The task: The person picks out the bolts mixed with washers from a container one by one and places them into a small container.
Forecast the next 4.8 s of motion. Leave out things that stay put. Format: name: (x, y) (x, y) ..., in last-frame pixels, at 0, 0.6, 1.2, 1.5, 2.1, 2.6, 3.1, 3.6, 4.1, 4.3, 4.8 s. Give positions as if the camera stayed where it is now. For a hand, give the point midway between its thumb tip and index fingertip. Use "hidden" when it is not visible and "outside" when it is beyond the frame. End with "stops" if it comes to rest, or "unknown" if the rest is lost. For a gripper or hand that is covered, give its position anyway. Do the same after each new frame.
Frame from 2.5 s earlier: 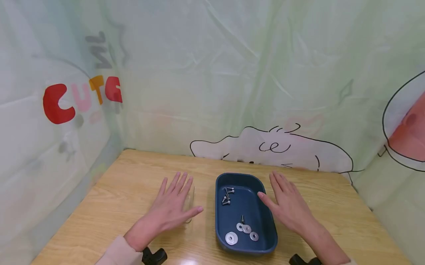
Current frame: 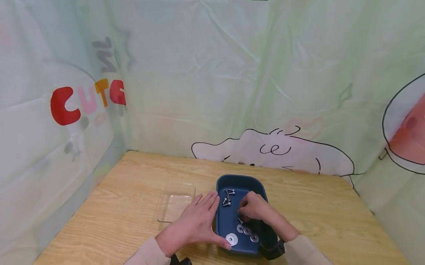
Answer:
small metal bolt: (240, 219) (239, 221) (226, 217) (222, 213) hidden hidden (224, 204) (221, 195) (205, 193) (197, 194) (186, 197)
right hand: (248, 211) (248, 214) (236, 214) (233, 210) (229, 205) (230, 204) (233, 197) (230, 189) (214, 187) (206, 189) (194, 192)

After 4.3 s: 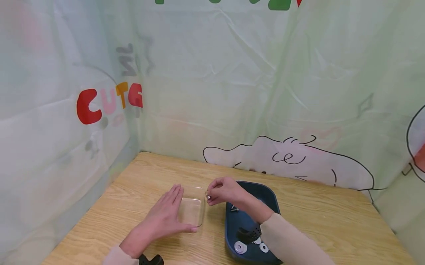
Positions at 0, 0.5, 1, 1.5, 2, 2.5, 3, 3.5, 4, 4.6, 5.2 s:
small metal bolt: (209, 198) (198, 200) (194, 201) (187, 216) stops
right hand: (217, 193) (205, 195) (202, 197) (203, 200) (208, 197) (224, 189) (243, 186) (254, 194) (253, 207) (244, 207) (240, 208)

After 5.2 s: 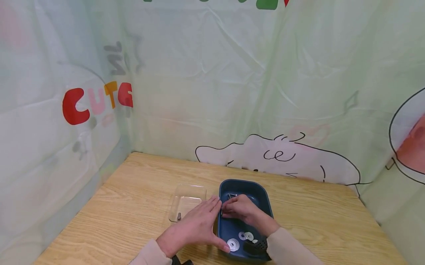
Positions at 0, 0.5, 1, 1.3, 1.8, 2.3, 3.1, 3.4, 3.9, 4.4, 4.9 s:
small metal bolt: hidden hidden (224, 209) (225, 203) (216, 195) (198, 196) (191, 201) (180, 214) (180, 214) hidden hidden
right hand: (232, 206) (232, 206) (233, 202) (234, 195) (225, 187) (206, 189) (199, 196) (201, 195) (207, 192) (218, 186) (231, 183)

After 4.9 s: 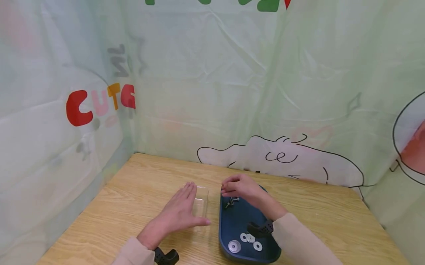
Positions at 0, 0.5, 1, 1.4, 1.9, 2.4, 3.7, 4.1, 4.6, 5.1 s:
left hand: (213, 201) (229, 209) (237, 219) (237, 221) unknown
right hand: (232, 185) (243, 189) (243, 199) (243, 202) (243, 202) (239, 202) (234, 201) (234, 200) (238, 197) (236, 193)

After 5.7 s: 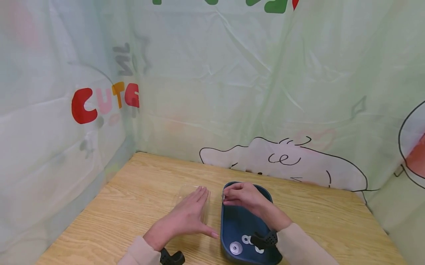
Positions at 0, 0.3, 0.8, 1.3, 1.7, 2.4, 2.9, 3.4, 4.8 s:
small metal bolt: (224, 198) (218, 197) (205, 199) (199, 202) (199, 202) (199, 201) (187, 215) (187, 215) hidden
left hand: (223, 210) (215, 207) (205, 204) (202, 204) unknown
right hand: (233, 192) (227, 191) (214, 193) (208, 196) (208, 197) (208, 197) (209, 197) (220, 190) (246, 193)

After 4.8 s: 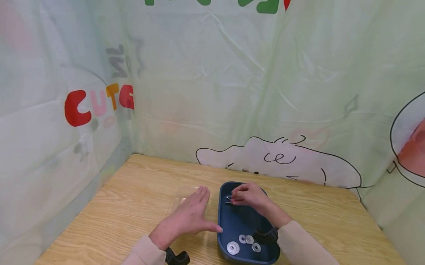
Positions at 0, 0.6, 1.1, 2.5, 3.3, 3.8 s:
right hand: (242, 193) (244, 197) (242, 198) (233, 202) (234, 202) (235, 199)

